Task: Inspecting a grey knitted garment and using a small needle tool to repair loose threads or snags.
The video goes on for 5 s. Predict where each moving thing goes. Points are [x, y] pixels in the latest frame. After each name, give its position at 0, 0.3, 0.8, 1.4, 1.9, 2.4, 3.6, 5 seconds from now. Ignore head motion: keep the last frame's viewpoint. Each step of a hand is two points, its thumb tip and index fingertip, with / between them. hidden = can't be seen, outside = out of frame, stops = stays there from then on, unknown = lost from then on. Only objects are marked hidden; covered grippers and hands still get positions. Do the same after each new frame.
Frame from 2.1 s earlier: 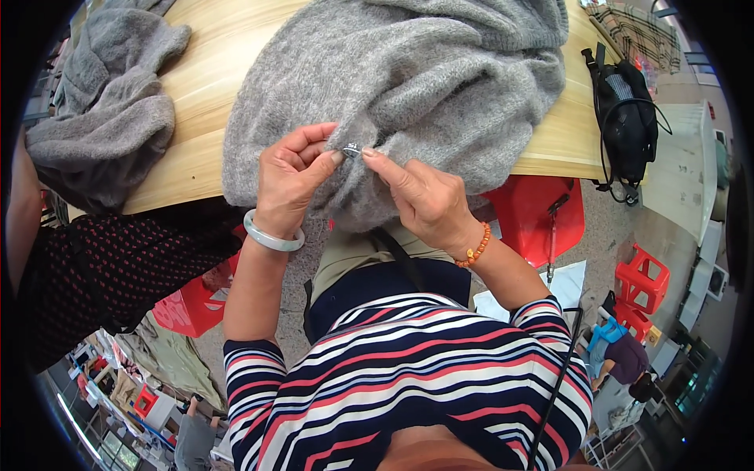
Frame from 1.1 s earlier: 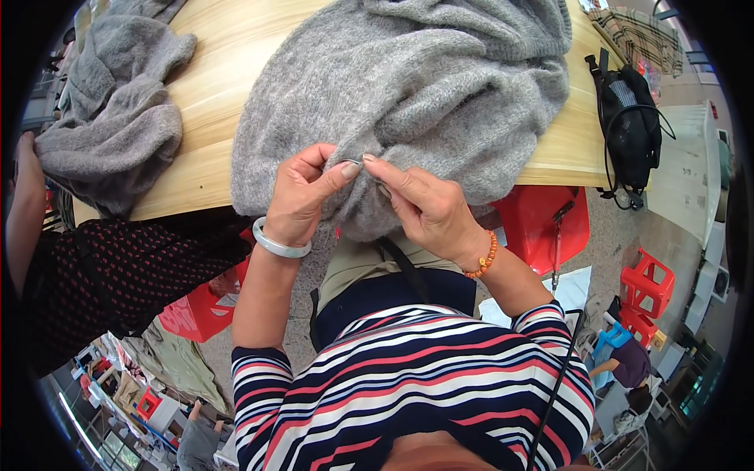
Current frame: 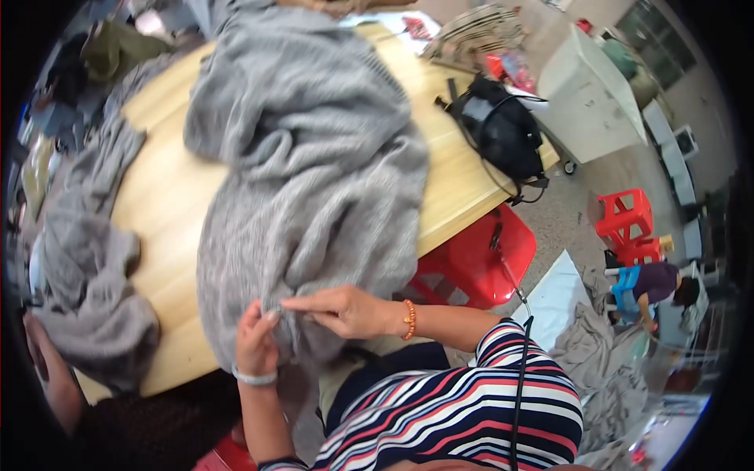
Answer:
grey knitted sweater: [312, 188] [317, 175] [309, 197] [305, 250] [301, 252] [303, 251] stops
small metal needle tool: [280, 307] [281, 305] [281, 309] [295, 315] [297, 315] [304, 310] [324, 323] [323, 318]
left hand: [273, 315]/[272, 300] [285, 315]/[284, 308] [275, 322]/[273, 301] [266, 310]/[270, 304] [319, 341]/[298, 327] [306, 333]/[301, 327] [296, 333]/[293, 330] [292, 321]/[291, 319]
right hand: [314, 318]/[285, 303] [314, 318]/[280, 300] [317, 316]/[288, 302] [332, 323]/[306, 308] [329, 325]/[302, 302] [332, 324]/[321, 308] [336, 330]/[340, 317] [338, 322]/[327, 327]

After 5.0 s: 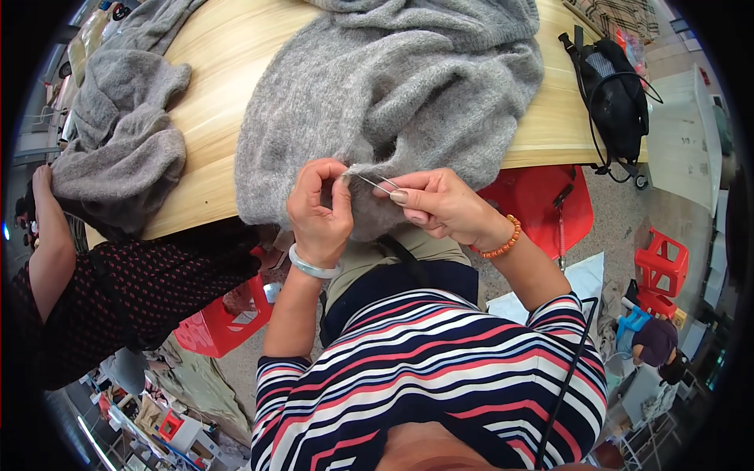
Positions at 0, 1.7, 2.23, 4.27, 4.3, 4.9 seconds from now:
grey knitted sweater: [389, 100] [389, 98] [386, 99] [382, 83] [385, 84] [390, 93]
small metal needle tool: [379, 184] [378, 185] [372, 184] [354, 167] [354, 166] [361, 165]
left hand: [342, 177]/[341, 173] [353, 187]/[350, 176] [344, 177]/[344, 170] [330, 153]/[334, 156] stops
right hand: [396, 194]/[379, 196] [406, 193]/[388, 189] [402, 199]/[385, 183] [382, 185]/[368, 178] [380, 186]/[367, 177] [390, 184]/[381, 169]

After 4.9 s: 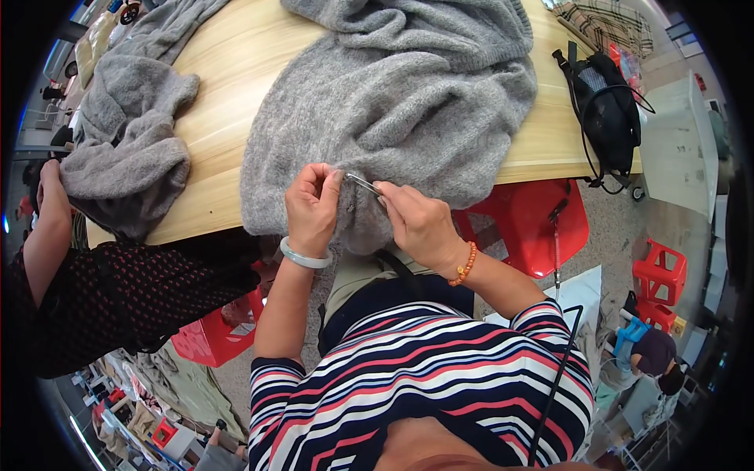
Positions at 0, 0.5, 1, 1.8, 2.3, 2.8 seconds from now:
small metal needle tool: [363, 184] [369, 182] [374, 187] [381, 200] [383, 194] [375, 193]
left hand: [339, 172]/[338, 175] [351, 181]/[346, 173] [342, 184]/[343, 180] [356, 187]/[357, 186] [361, 179]/[362, 182] [359, 178]/[361, 177]
right hand: [390, 203]/[382, 188] [391, 198]/[384, 182] [399, 200]/[389, 189] [407, 209]/[392, 203] [406, 212]/[394, 204] [392, 203]/[377, 202]

